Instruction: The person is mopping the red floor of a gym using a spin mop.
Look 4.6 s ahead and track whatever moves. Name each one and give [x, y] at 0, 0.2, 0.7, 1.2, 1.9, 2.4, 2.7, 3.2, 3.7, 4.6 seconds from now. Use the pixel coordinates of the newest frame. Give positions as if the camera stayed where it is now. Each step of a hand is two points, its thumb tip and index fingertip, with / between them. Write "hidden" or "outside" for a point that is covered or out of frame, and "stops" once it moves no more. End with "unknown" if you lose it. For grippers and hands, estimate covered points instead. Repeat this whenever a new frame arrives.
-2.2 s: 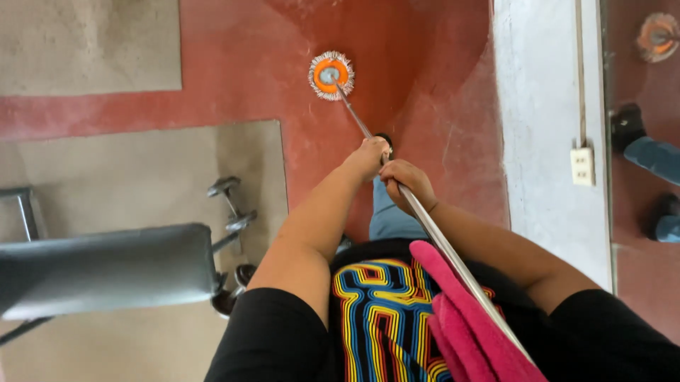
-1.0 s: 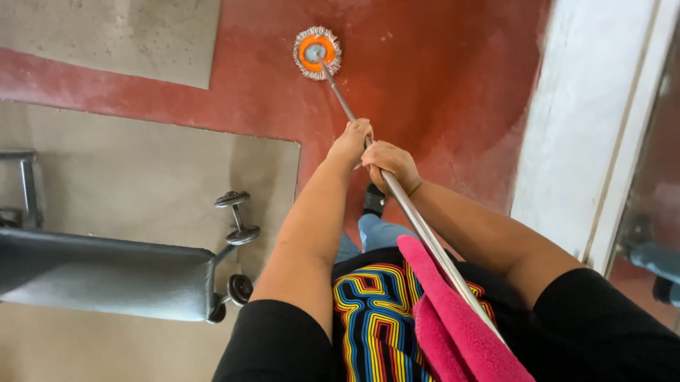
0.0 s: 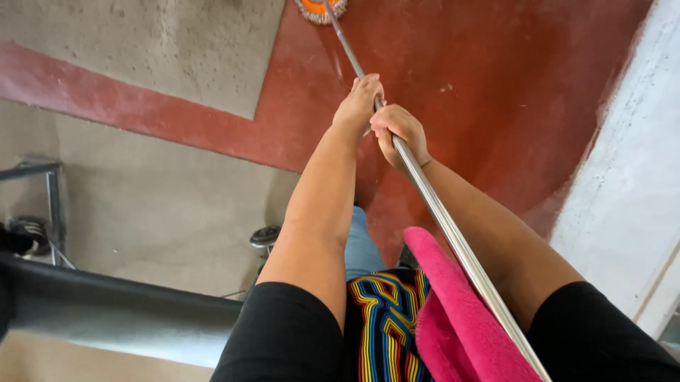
spin mop with orange head and metal handle: [322, 5] [325, 39] [364, 187] [336, 163] [280, 88] [322, 199] [337, 241] [276, 219] [235, 208] [397, 260]
left hand: [385, 104]/[377, 102] [390, 138]/[385, 134] [417, 236]/[418, 230] [406, 220]/[401, 218] [372, 163]/[362, 159] [402, 240]/[396, 235] [404, 264]/[403, 261] [361, 248]/[359, 247] [330, 241]/[328, 238] [473, 284]/[469, 278]
right hand: [379, 120]/[375, 129] [391, 165]/[384, 173] [440, 290]/[435, 292] [416, 262]/[409, 265] [362, 201]/[355, 210] [411, 301]/[407, 303] [427, 339]/[424, 343] [368, 311]/[366, 313] [333, 289]/[332, 293] [498, 366]/[493, 371]

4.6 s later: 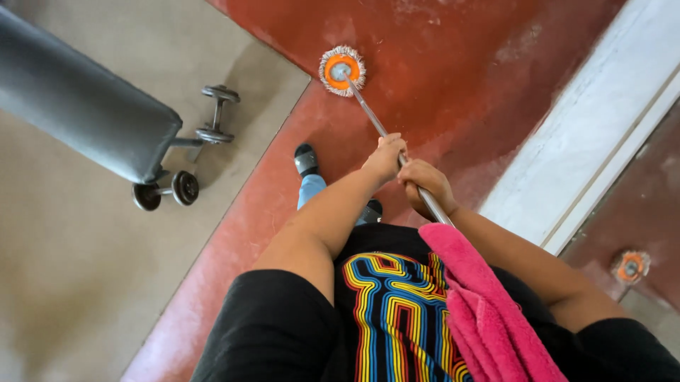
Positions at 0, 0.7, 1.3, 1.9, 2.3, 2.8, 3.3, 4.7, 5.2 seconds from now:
spin mop with orange head and metal handle: [342, 71] outside [321, 106] [291, 166] [269, 151] [243, 182] [231, 278] [289, 249] [264, 306]
left hand: [406, 162]/[404, 155] [369, 92]/[361, 84] [364, 199]/[363, 191] [321, 241]/[319, 242] [300, 245]/[296, 235] [259, 274]/[256, 263] [240, 344]/[240, 334] [267, 311]/[272, 306] [243, 354]/[253, 348]
right hand: [404, 176]/[398, 182] [349, 82]/[342, 85] [343, 232]/[339, 234] [302, 291]/[300, 286] [246, 288]/[251, 282] [209, 308]/[204, 307] outside [222, 373]/[219, 370] outside

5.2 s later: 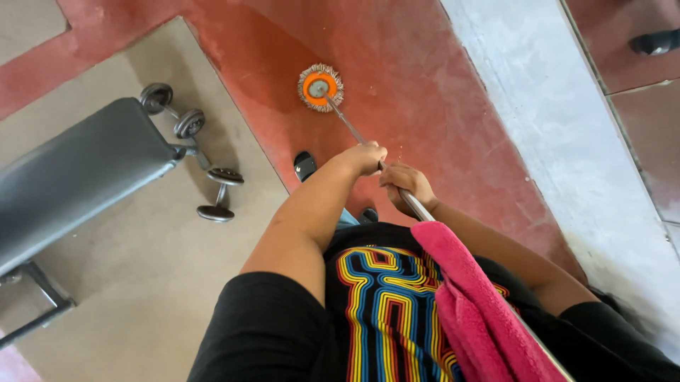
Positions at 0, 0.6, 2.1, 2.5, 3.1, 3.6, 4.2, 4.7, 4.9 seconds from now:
spin mop with orange head and metal handle: [320, 88] outside outside outside outside outside outside outside outside
left hand: [379, 173]/[379, 162] [339, 93]/[339, 91] outside [380, 3]/[369, 2] [385, 35]/[376, 34] [418, 113]/[415, 98] [388, 14]/[372, 20] outside [388, 11]/[377, 6]
right hand: [389, 182]/[381, 187] [331, 84]/[325, 89] outside outside [385, 2]/[378, 7] [448, 141]/[436, 135] outside outside outside

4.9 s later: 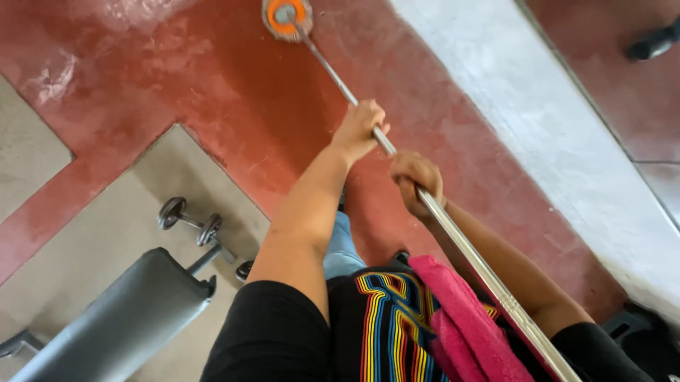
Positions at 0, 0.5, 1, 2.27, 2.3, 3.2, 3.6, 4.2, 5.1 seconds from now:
spin mop with orange head and metal handle: [287, 15] [410, 165] [393, 80] [464, 55] [471, 63] [449, 3] outside outside [489, 100]
left hand: [387, 128]/[375, 127] [478, 243]/[467, 239] [457, 179]/[448, 178] [519, 161]/[510, 157] [524, 168]/[515, 164] [502, 115]/[497, 115] [454, 36]/[450, 35] outside [530, 182]/[518, 179]
right hand: [401, 176]/[392, 178] [521, 329]/[505, 321] [504, 237]/[492, 240] [595, 210]/[578, 208] [603, 219]/[586, 217] [577, 147]/[563, 151] [520, 26]/[503, 38] outside [613, 245]/[599, 245]

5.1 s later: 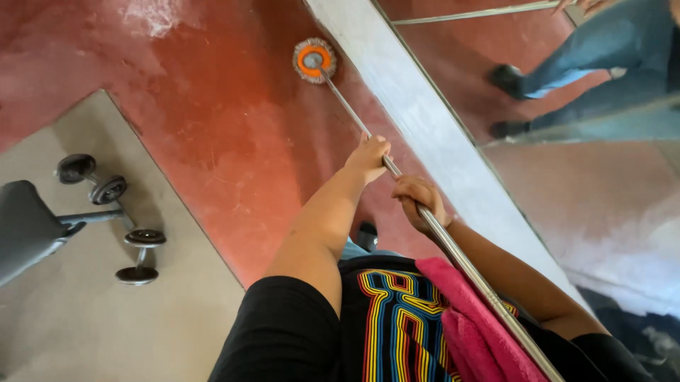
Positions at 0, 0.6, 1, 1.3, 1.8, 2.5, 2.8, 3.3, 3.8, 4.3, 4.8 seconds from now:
spin mop with orange head and metal handle: [314, 60] [330, 139] [399, 220] [439, 270] [422, 219] [369, 145] [350, 90] [352, 107] [389, 247] [370, 263] [309, 176]
left hand: [392, 162]/[381, 158] [377, 224]/[370, 220] [441, 295]/[436, 290] [470, 334]/[467, 331] [453, 287]/[449, 288] [425, 240]/[422, 235] [415, 185]/[412, 179] [420, 196]/[416, 192] [452, 299]/[446, 291] [434, 301]/[429, 295] [392, 239]/[385, 230]
right hand: [404, 194]/[392, 193] [383, 297]/[380, 289] outside/[459, 377] outside [489, 381]/[477, 368] [458, 316]/[449, 312] [435, 228]/[430, 227] [445, 244]/[439, 245] outside outside [408, 312]/[405, 317]

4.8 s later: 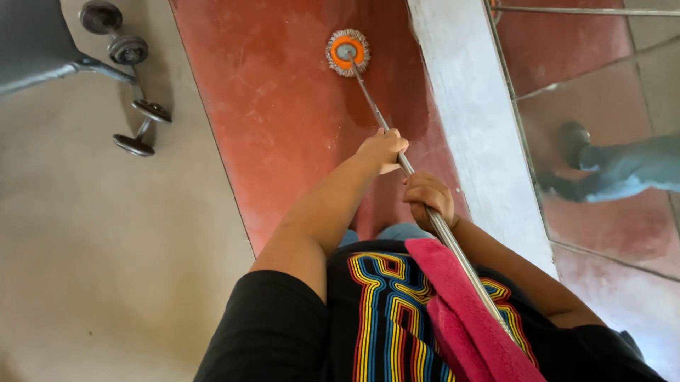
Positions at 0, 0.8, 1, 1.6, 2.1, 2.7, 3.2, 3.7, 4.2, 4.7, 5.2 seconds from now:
spin mop with orange head and metal handle: [347, 52] outside outside [296, 80] [328, 170] [353, 201] [313, 116] [287, 22] outside outside outside
left hand: [400, 165]/[396, 154] [390, 48]/[385, 44] [390, 53]/[383, 49] [363, 174]/[355, 171] [393, 246]/[388, 239] [405, 268]/[401, 257] [382, 204]/[379, 195] [364, 131]/[357, 127] [332, 60]/[324, 63] [257, 6]/[253, 10] [243, 11]/[240, 15]
right hand: [410, 194]/[404, 200] [402, 35]/[398, 45] [400, 44]/[394, 53] [367, 221]/[361, 224] [409, 317]/[403, 317] [431, 349]/[421, 343] [388, 256]/[381, 257] [362, 159]/[358, 161] [322, 58]/[320, 66] outside outside

